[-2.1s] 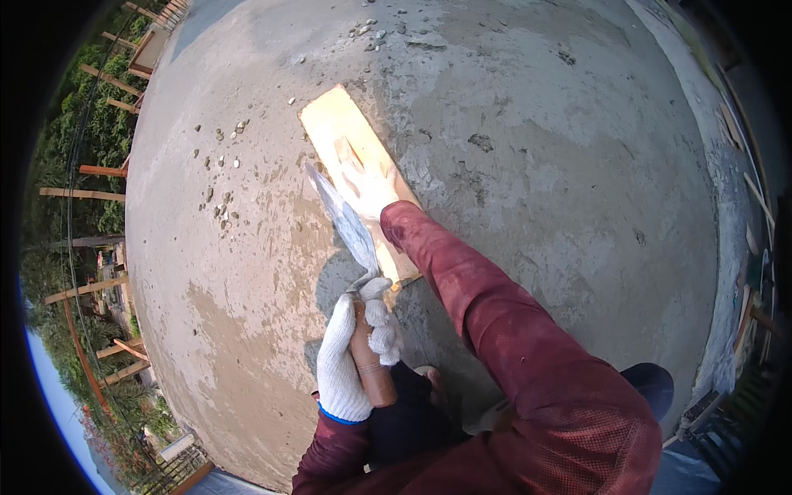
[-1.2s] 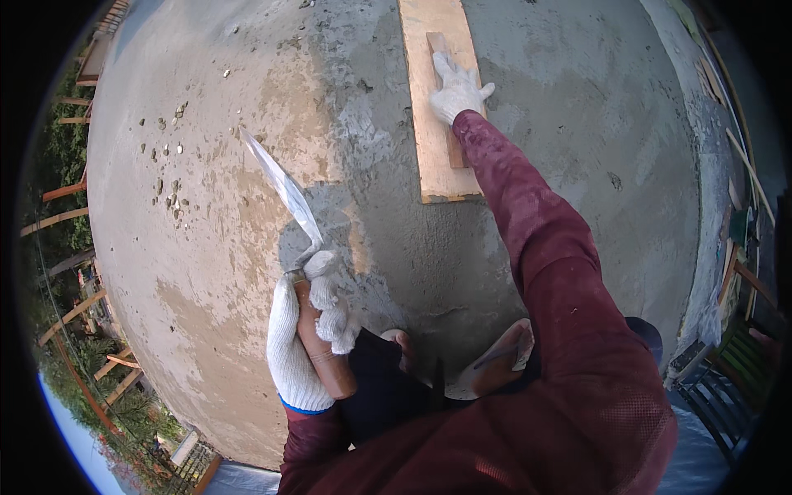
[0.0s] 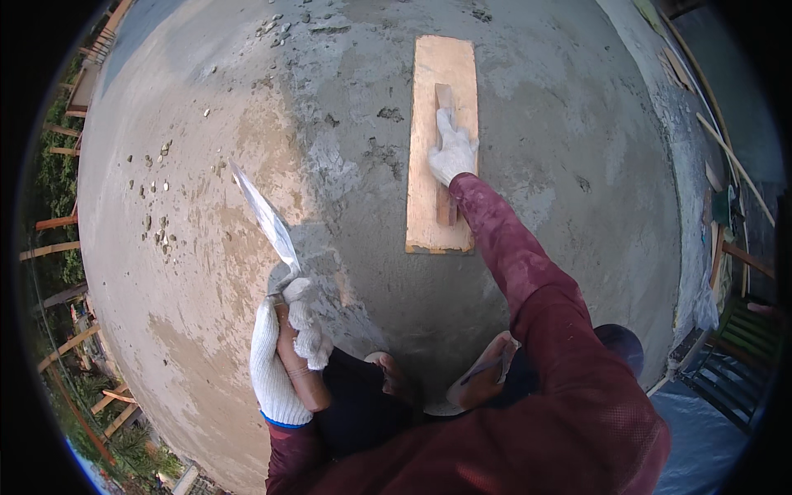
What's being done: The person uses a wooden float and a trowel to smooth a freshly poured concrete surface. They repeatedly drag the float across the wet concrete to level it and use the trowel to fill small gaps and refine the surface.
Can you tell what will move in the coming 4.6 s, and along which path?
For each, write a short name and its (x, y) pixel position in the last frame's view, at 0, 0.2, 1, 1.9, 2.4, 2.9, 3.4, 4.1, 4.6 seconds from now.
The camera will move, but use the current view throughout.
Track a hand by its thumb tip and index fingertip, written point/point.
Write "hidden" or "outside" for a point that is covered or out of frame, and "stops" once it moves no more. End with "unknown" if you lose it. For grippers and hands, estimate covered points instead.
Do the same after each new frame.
long wooden float: (443, 146) (391, 186) (545, 154) (521, 187) (612, 353) (641, 198) (498, 82) (414, 107) (303, 349)
pointed metal trowel with wooden handle: (287, 254) (284, 254) (280, 264) (407, 90) (313, 124) (185, 223) (297, 216) (491, 256) (442, 209)
left hand: (261, 303)/(291, 278) (256, 299)/(293, 274) (250, 313)/(279, 288) (393, 109)/(398, 116) (301, 138)/(317, 142) (171, 277)/(175, 252) (280, 280)/(296, 248) (497, 325)/(495, 307) (456, 298)/(501, 296)
right hand: (437, 151)/(442, 111) (392, 204)/(381, 164) (546, 159)/(552, 120) (518, 199)/(516, 164) (599, 364)/(618, 369) (627, 209)/(647, 203) (494, 96)/(500, 71) (466, 152)/(456, 120) (341, 324)/(324, 330)

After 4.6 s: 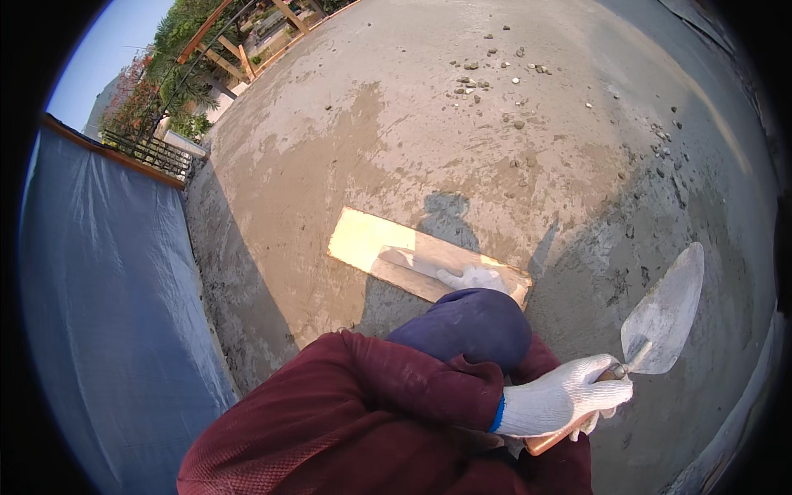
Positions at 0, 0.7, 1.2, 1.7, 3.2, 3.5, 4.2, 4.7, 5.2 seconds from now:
long wooden float: (423, 262) (682, 300) hidden (730, 148) (309, 158) (402, 74) (336, 91) (341, 122) (332, 80)
pointed metal trowel with wooden handle: (647, 343) (661, 322) (167, 279) (167, 213) (274, 138) (270, 133) (252, 124) (261, 115) (228, 102)
left hand: (590, 382)/(601, 410) (648, 384)/(631, 390) (158, 304)/(185, 324) (165, 209)/(178, 222) (258, 139)/(268, 147) (259, 134)/(267, 140) (236, 118)/(247, 123) (251, 115)/(259, 117) (214, 102)/(228, 101)
right hand: (464, 293)/(451, 278) (676, 357)/(695, 325) unknown

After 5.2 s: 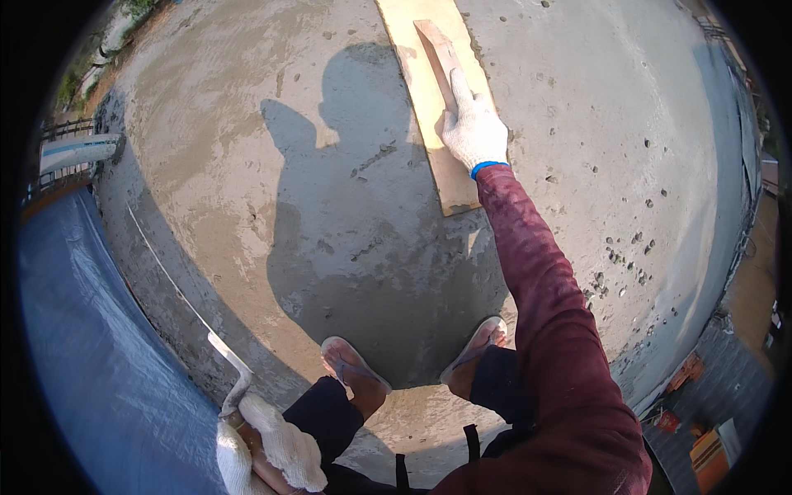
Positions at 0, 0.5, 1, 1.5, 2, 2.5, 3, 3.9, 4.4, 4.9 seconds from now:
long wooden float: (443, 89) (486, 123) (507, 108) (449, 124) (387, 145) (305, 178) (270, 284) (624, 204) (541, 149) (545, 209)
pointed metal trowel with wooden handle: (231, 359) (179, 356) (183, 386) (246, 337) (207, 325) (181, 357) (188, 362) (175, 405) (241, 244) (163, 270)
left hand: (208, 414)/(259, 396) (179, 416)/(205, 391) (198, 449)/(216, 415) (235, 400)/(266, 371) (198, 389)/(229, 361) (182, 409)/(198, 377) (182, 421)/(205, 402) (177, 442)/(190, 414) (211, 342)/(245, 288) (150, 349)/(177, 300)
right hand: (456, 110)/(464, 67) (507, 174)/(508, 134) (520, 130)/(525, 86) (460, 153)/(465, 108) (412, 171)/(404, 127) (345, 200)/(322, 160) (291, 285)/(260, 285) (617, 210)/(636, 196) (551, 183)/(553, 151) (548, 263)/(558, 234)

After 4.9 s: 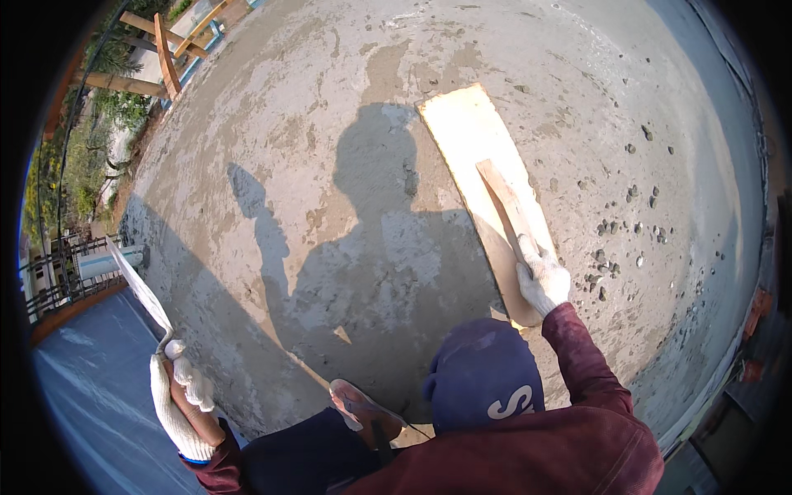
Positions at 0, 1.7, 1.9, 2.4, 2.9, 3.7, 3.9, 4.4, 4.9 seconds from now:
long wooden float: (493, 204) (644, 208) (538, 249) (654, 202) (452, 133) (390, 104) (431, 203) (406, 143) (365, 92)
pointed metal trowel with wooden handle: (161, 318) (183, 254) (194, 246) (189, 258) (188, 288) (164, 292) (188, 389) (188, 369) (232, 401)
left hand: (155, 358)/(170, 334) (185, 282)/(198, 269) (190, 278)/(205, 264) (186, 291)/(202, 281) (187, 331)/(204, 315) (170, 359)/(168, 326) (188, 431)/(190, 398) (193, 420)/(197, 386) (233, 444)/(246, 413)
right hand: (520, 257)/(517, 223) (641, 237)/(654, 220) (550, 301)/(552, 281) (650, 232)/(664, 216) (473, 157)/(470, 122) (407, 119)/(397, 90) (478, 242)/(461, 214) (418, 167)/(414, 135) (382, 105)/(374, 69)

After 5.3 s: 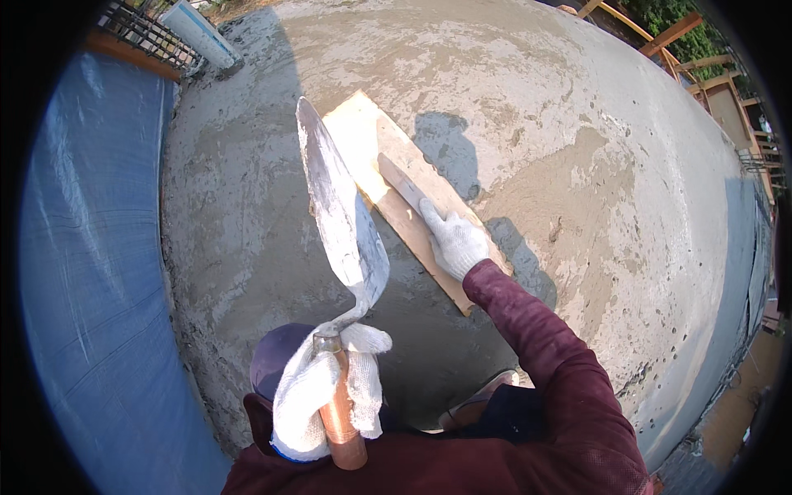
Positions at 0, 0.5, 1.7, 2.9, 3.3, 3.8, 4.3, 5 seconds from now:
long wooden float: (415, 198) (382, 145) (467, 207) (621, 247) (464, 282) (638, 309) (507, 253) (525, 288)
pointed metal trowel with wooden handle: (361, 272) (406, 286) (316, 258) (336, 248) (338, 246) (351, 257) (318, 285) (289, 145)
left hand: (324, 359)/(358, 322) (390, 387)/(426, 361) (258, 302)/(311, 283) (258, 281)/(325, 274) (296, 284)/(333, 271) (308, 308)/(345, 286) (266, 338)/(316, 323) (236, 185)/(278, 164)
right hand: (436, 237)/(427, 204) (407, 148)/(393, 118) (458, 234)/(468, 203) (625, 246)/(634, 217) (492, 312)/(470, 298) (632, 322)/(647, 313) (528, 306)/(522, 281) (541, 346)/(542, 328)

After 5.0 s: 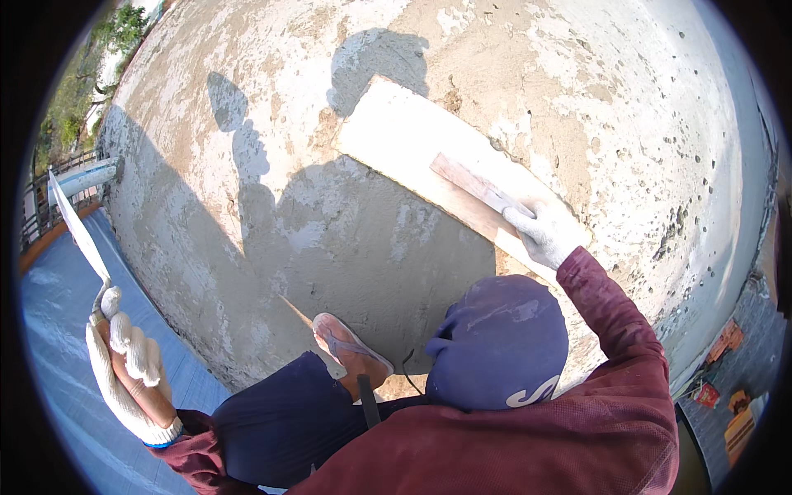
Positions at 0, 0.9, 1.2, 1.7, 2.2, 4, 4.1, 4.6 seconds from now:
long wooden float: (464, 173) (419, 95) (462, 128) (474, 49) (445, 23) (616, 125) (622, 129) (392, 103)
pointed metal trowel with wooden handle: (100, 270) (112, 181) (103, 232) (136, 200) (117, 203) (137, 257) (136, 267) (112, 305)
left hand: (94, 322)/(106, 283) (91, 234)/(119, 198) (101, 289)/(118, 250) (125, 266)/(144, 228) (107, 266)/(130, 229) (121, 311)/(142, 278) (119, 316)/(139, 283) (116, 373)/(127, 322)
right hand: (518, 233)/(509, 210) (435, 108)/(403, 83) (494, 157)/(476, 138) (480, 46)/(483, 24) (447, 22)/outside (604, 140)/(619, 117) (612, 140)/(628, 118) (415, 107)/(392, 86)

